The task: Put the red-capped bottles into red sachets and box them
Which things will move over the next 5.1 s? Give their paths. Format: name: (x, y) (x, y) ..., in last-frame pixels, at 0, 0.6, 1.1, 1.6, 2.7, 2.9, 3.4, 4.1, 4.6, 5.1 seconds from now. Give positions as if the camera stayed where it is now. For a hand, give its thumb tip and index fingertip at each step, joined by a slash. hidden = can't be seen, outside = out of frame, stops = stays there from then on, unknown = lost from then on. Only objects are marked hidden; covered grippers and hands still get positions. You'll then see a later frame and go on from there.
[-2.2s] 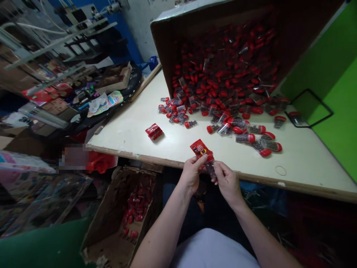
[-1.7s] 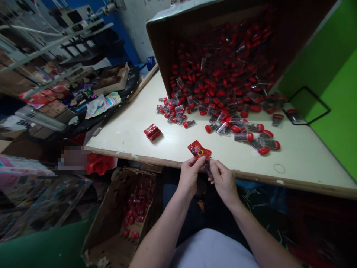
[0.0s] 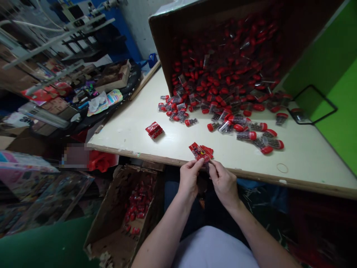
red-capped clear bottle: (247, 136) (247, 136) (247, 136) (247, 136) (247, 136) (247, 136) (247, 136) (235, 145) (235, 150) (229, 148)
left hand: (204, 158)/(204, 161) (198, 158)/(201, 162) (197, 159)/(203, 162) (198, 161)/(202, 168) (201, 164)/(208, 168) (202, 165)/(209, 169) (199, 165)/(207, 168) (156, 168)/(156, 167) (201, 154)/(198, 156) (196, 148)/(197, 153)
right hand: (211, 165)/(208, 162) (206, 167)/(202, 166) (205, 166)/(201, 174) (204, 165)/(201, 171) (202, 172)/(204, 154) (203, 172)/(204, 156) (203, 171)/(202, 157) (227, 147)/(231, 145) (233, 149)/(242, 144) (226, 149)/(228, 148)

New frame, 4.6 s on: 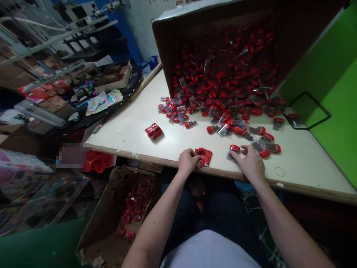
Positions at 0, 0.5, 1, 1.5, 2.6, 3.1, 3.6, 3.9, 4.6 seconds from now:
red-capped clear bottle: (233, 153) (228, 150) (209, 158) (207, 162) (207, 166) (203, 164) (205, 164) (203, 162) hidden
red printed sachet: (200, 156) (197, 152) (191, 147) (194, 148) (198, 151) (195, 153) (198, 157) (196, 157) hidden
left hand: (200, 156)/(197, 158) (195, 150)/(196, 155) (193, 145)/(191, 149) (195, 146)/(197, 150) (206, 159)/(207, 158) (200, 155)/(203, 159) (205, 162)/(209, 164) (203, 163)/(206, 163) (153, 172)/(150, 170)
right hand: (232, 151)/(240, 147) (225, 151)/(227, 151) (208, 162)/(208, 159) (207, 165)/(208, 161) (206, 167)/(204, 164) (205, 174)/(208, 158) (206, 169)/(207, 156) (203, 169)/(204, 156) (218, 128)/(230, 125)

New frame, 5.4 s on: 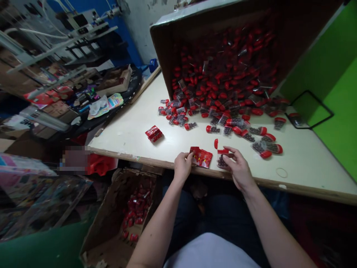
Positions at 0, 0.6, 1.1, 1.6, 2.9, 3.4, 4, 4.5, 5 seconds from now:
red-capped clear bottle: (224, 159) (217, 156) (207, 138) (209, 156) (200, 154) (223, 153) (210, 152) (209, 155) (205, 157)
red printed sachet: hidden hidden hidden hidden hidden (195, 156) (198, 149) (190, 150) (189, 149)
left hand: (193, 153)/(195, 158) (213, 160)/(212, 151) (205, 151)/(204, 134) (210, 165)/(211, 146) (203, 156)/(201, 152) (195, 154)/(190, 158) (198, 150)/(197, 153) (194, 149)/(189, 156) (193, 148)/(194, 150)
right hand: (225, 156)/(226, 148) (217, 157)/(219, 150) (225, 141)/(220, 135) (219, 89)/(195, 98) (205, 154)/(204, 146) (226, 154)/(227, 149) (213, 153)/(213, 148) (214, 156)/(214, 150) (209, 159)/(211, 152)

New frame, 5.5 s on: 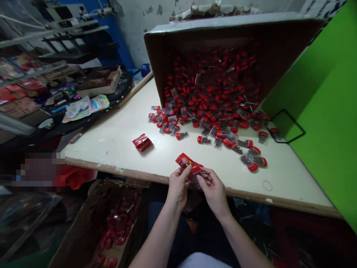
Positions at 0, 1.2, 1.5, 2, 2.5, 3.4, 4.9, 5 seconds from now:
red-capped clear bottle: (196, 176) (192, 177) (190, 178) (189, 178) (187, 177) (189, 177) hidden hidden
left hand: (191, 166)/(192, 165) (190, 168)/(192, 169) (188, 167)/(191, 168) (185, 168)/(190, 171) (185, 171)/(186, 173) (185, 172)/(191, 177) (127, 189)/(125, 185) (147, 180)/(147, 179)
right hand: (199, 177)/(199, 170) (196, 178)/(197, 172) (192, 177)/(193, 173) (191, 176)/(196, 171) (189, 178)/(193, 173) (191, 178)/(192, 179) (205, 144)/(203, 138) (205, 145)/(204, 141)

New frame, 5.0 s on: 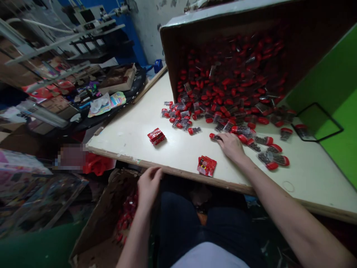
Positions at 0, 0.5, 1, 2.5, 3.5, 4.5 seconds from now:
red-capped clear bottle: (216, 138) (223, 162) (223, 165) (213, 173) (215, 176) (212, 174)
red printed sachet: hidden (202, 164) (204, 163) (200, 156) (206, 156) (203, 158)
left hand: (162, 171)/(161, 171) (202, 163)/(197, 160) (202, 160)/(203, 167) (200, 155)/(200, 159) (211, 163)/(214, 163) (209, 165)/(212, 167)
right hand: (219, 140)/(217, 137) (228, 164)/(225, 161) (228, 166)/(224, 164) (220, 175)/(217, 169) (220, 173)/(216, 169) (216, 172)/(212, 169)

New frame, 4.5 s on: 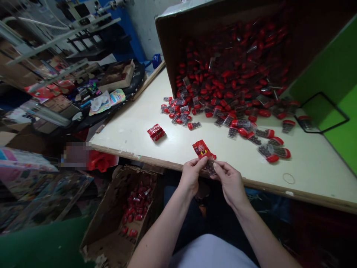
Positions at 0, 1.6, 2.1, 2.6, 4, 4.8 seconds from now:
red-capped clear bottle: (210, 166) (192, 163) hidden hidden hidden hidden
red printed sachet: (202, 151) (188, 157) hidden hidden hidden hidden
red-capped clear bottle: hidden hidden (236, 125) (246, 142) (213, 166) (214, 167)
red printed sachet: hidden hidden hidden (204, 156) (201, 148) (202, 150)
red-capped clear bottle: hidden hidden hidden (244, 153) (234, 150) (234, 150)
left hand: (208, 157)/(210, 160) (191, 162)/(193, 163) unknown
right hand: (215, 165)/(211, 162) (218, 163)/(221, 148) (236, 127)/(238, 121) (244, 148)/(241, 143) (213, 174)/(213, 170) (215, 173)/(215, 171)

